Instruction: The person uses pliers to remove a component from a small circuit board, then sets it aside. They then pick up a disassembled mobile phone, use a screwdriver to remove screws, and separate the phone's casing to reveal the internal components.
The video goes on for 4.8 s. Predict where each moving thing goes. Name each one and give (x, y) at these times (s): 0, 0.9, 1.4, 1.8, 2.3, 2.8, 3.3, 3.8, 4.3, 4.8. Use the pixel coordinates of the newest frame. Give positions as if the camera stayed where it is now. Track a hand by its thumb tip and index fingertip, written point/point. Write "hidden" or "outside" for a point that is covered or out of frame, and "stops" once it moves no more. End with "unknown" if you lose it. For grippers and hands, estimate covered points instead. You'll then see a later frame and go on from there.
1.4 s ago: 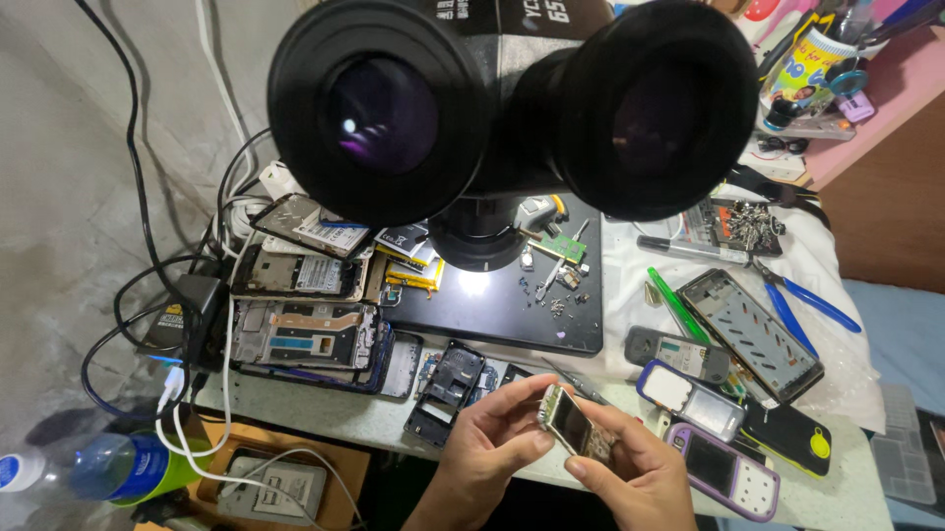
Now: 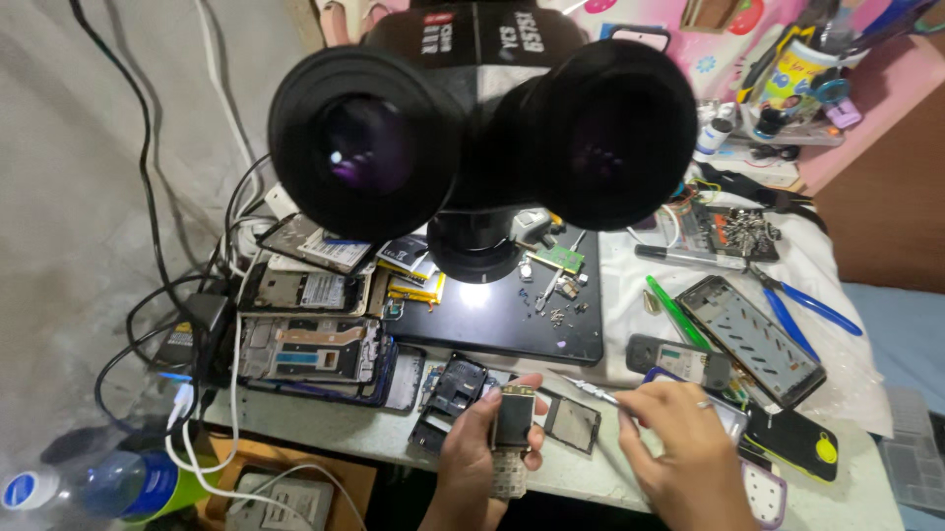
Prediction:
phone circuit board with small screen and keypad: (511, 440) (529, 447) (534, 444) stops
metal precision tool with red cap: (613, 400) (608, 426) (594, 420) (590, 414) (596, 416) (600, 420) (603, 420) (603, 420) (607, 420) (622, 386)
left hand: (492, 389)/(535, 381) (509, 397)/(553, 391) (517, 401)/(554, 390) (515, 395)/(549, 383) (519, 397)/(553, 384) stops
right hand: (624, 420)/(626, 398) (628, 435)/(632, 422) (611, 450)/(615, 433) (595, 441)/(603, 423) (609, 436)/(602, 409) (610, 442)/(605, 411) (616, 445)/(611, 410) (621, 449)/(609, 414) (612, 445)/(609, 407) (643, 420)/(640, 403)

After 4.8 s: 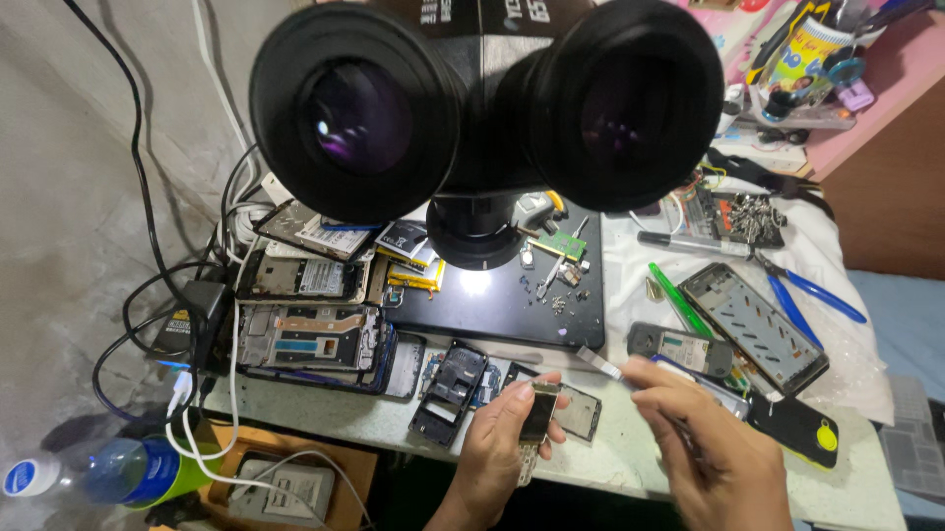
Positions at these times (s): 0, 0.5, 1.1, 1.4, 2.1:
phone circuit board with small screen and keypad: (536, 429) (542, 428) (534, 425) (520, 426) (554, 403)
metal precision tool with red cap: (626, 378) (604, 404) (620, 392) (602, 402) (604, 429)
left hand: (526, 387)/(559, 380) (532, 396)/(568, 387) (525, 392)/(555, 374) (509, 386)/(536, 363) (534, 401)/(539, 358)
right hand: (646, 412)/(644, 395) (574, 406)/(578, 402) (587, 400)/(584, 399) (586, 410)/(590, 396) (556, 453)/(560, 399)

